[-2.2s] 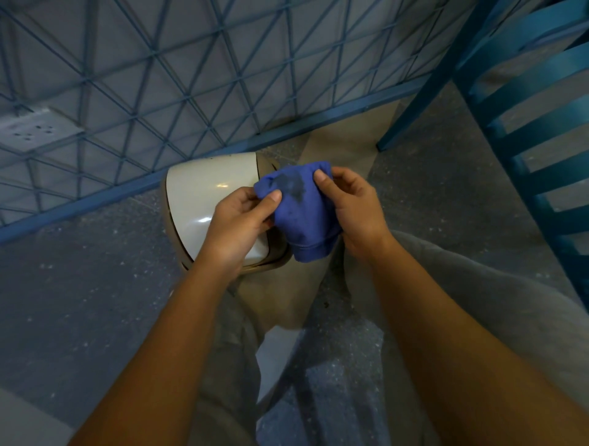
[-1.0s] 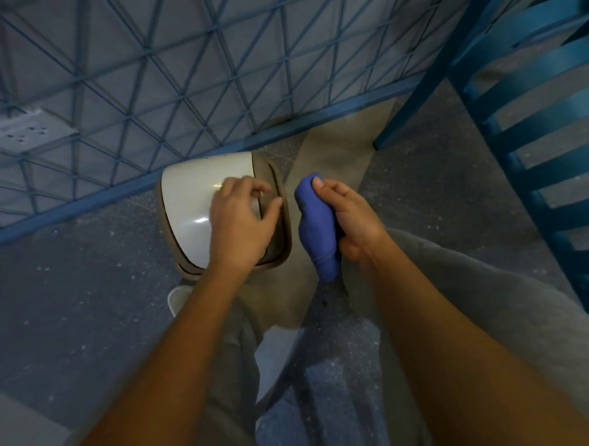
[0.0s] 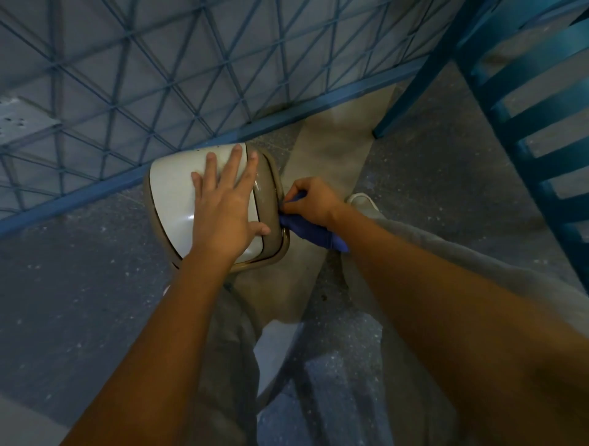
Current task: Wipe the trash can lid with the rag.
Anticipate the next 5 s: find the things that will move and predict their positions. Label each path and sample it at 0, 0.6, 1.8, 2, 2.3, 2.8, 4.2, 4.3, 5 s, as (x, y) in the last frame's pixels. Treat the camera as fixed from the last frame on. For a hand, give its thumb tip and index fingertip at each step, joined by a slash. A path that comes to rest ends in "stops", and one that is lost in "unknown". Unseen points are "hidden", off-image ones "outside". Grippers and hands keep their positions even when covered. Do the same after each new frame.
blue rag: (311, 230) (294, 203) (296, 229) (295, 226) (302, 264) (295, 238) (288, 216) (287, 203) (295, 222)
right hand: (280, 206)/(287, 202) (284, 169)/(288, 171) (282, 191)/(285, 198) (280, 186)/(282, 195) (286, 221)/(287, 232) (280, 195)/(280, 209) (279, 178)/(278, 180) (278, 167)/(279, 171) (275, 174)/(281, 184)

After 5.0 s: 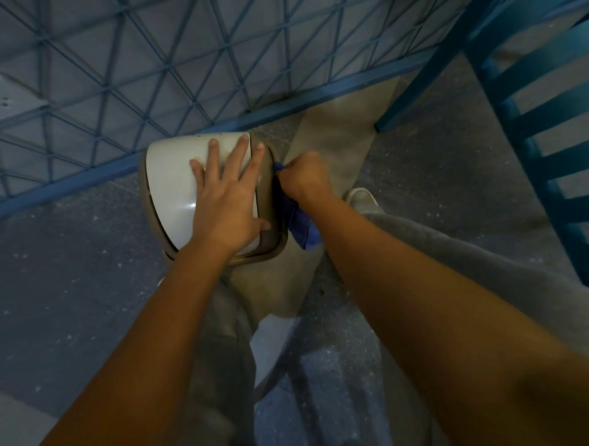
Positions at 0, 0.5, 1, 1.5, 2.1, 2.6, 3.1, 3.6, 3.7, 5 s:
blue rag: (296, 215) (295, 238) (293, 262) (269, 297) (278, 202) (274, 198) (247, 179) (266, 190) (268, 193) (307, 225)
left hand: (271, 220)/(258, 137) (270, 220)/(258, 136) (277, 216)/(277, 150) (237, 236)/(272, 183) (275, 235)/(196, 165) (277, 236)/(200, 165) (279, 234)/(200, 165) (277, 236)/(201, 166) (279, 235)/(202, 165) (274, 219)/(204, 155)
right hand: (277, 165)/(283, 176) (281, 191)/(283, 203) (284, 221)/(282, 227) (251, 253)/(256, 264) (259, 149)/(258, 154) (254, 154)/(252, 160) (223, 140)/(217, 128) (243, 145)/(241, 152) (243, 147)/(239, 149) (273, 189)/(282, 200)

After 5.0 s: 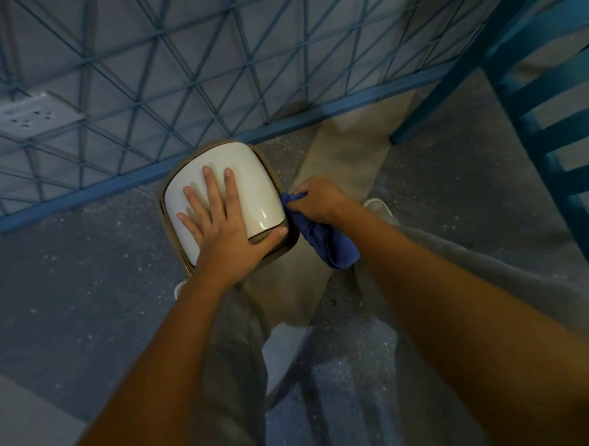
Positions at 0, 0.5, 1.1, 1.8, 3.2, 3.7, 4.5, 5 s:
blue rag: (322, 235) (297, 195) (309, 233) (301, 216) (270, 286) (256, 293) (249, 295) (277, 315)
left hand: (292, 229)/(227, 167) (287, 231)/(228, 168) (287, 227)/(228, 167) (285, 230)/(228, 166) (289, 221)/(225, 163) (286, 218)/(225, 162) (282, 219)/(223, 159) (284, 214)/(224, 156)
right hand: (290, 200)/(298, 210) (273, 162)/(277, 165) (290, 205)/(294, 211) (277, 178)/(281, 181) (281, 243)/(287, 254) (267, 248)/(273, 260) (254, 248)/(257, 254) (258, 275)/(260, 284)

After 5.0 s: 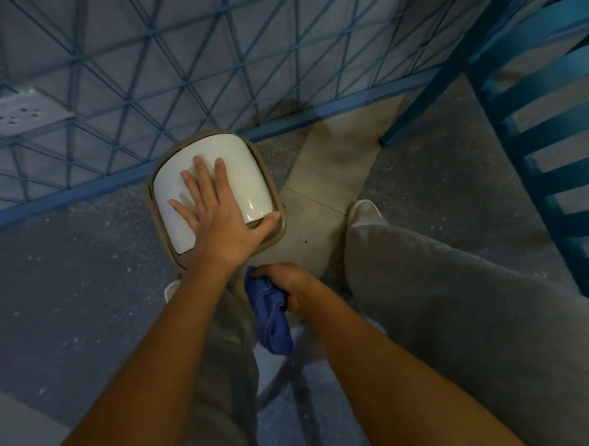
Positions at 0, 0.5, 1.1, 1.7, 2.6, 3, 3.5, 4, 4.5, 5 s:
blue rag: (269, 313) (312, 252) (276, 218) (264, 234) (259, 233) (282, 201) (269, 223) (245, 250) (260, 256) (222, 281)
small brown trash can with white lid: (215, 199) (209, 202) (205, 202) (200, 202) stops
left hand: (276, 213)/(216, 155) (243, 247)/(211, 166) (252, 221)/(211, 156) (245, 210)/(209, 158) stops
right hand: (249, 274)/(252, 282) (314, 221)/(293, 236) (274, 198)/(288, 169) (265, 215)/(269, 189) (262, 286)/(259, 259) (279, 224)/(274, 194) (259, 247)/(257, 224) (234, 279)/(235, 256) (266, 234)/(281, 220) (232, 260)/(230, 257)

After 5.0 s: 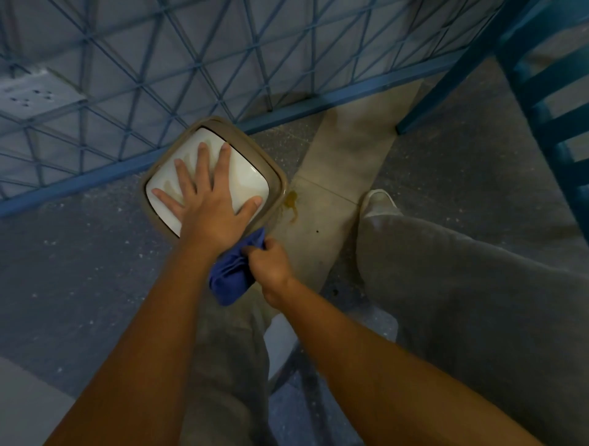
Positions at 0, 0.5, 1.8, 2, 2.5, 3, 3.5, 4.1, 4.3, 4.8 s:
blue rag: (235, 269) (279, 221) (281, 187) (281, 178) (297, 241) (317, 199) (298, 248) (292, 201) (275, 179) (274, 166)
small brown trash can with white lid: (214, 189) (213, 189) (205, 190) (205, 190) (206, 190) (206, 190) (204, 191) (203, 190) stops
left hand: (259, 192)/(221, 140) (259, 194)/(223, 140) (246, 186)/(231, 154) (246, 187)/(233, 155) (244, 184)/(233, 153) (244, 182)/(231, 152) (245, 183)/(229, 150) (246, 181)/(223, 146) (248, 181)/(212, 145) (247, 183)/(215, 144)
right hand: (245, 248)/(242, 245) (283, 200)/(284, 192) (273, 194)/(276, 154) (285, 188)/(277, 161) (278, 272)/(275, 261) (276, 196)/(270, 170) (261, 278)/(270, 257) (276, 182)/(281, 156) (260, 151)/(255, 120) (255, 133)/(256, 152)

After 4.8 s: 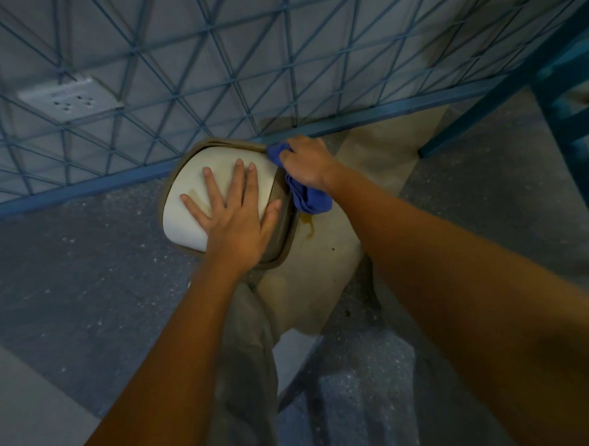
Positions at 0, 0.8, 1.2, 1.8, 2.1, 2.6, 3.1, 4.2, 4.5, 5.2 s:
blue rag: (302, 184) (303, 189) (296, 185) (297, 197) (297, 183) (293, 228) (336, 225) (269, 159) (307, 194) (222, 142)
small brown trash can with white lid: (229, 202) (229, 202) (229, 202) (228, 204) (229, 203) (229, 203) (228, 203) (238, 201) (238, 198) (232, 218)
left hand: (278, 201)/(248, 160) (280, 200)/(251, 161) (278, 198)/(250, 163) (277, 199)/(250, 161) (279, 195)/(252, 162) (274, 190)/(250, 160) (274, 189)/(250, 159) (280, 167)/(262, 130) (298, 187)/(312, 180) (228, 127)/(221, 119)
right hand: (287, 151)/(285, 168) (289, 152)/(296, 161) (266, 143)/(281, 145) (287, 156)/(293, 163) (279, 135)/(283, 142) (291, 201)/(296, 188) (294, 214)/(298, 191) (266, 226)/(297, 205) (225, 223)/(296, 205) (244, 223)/(296, 185)

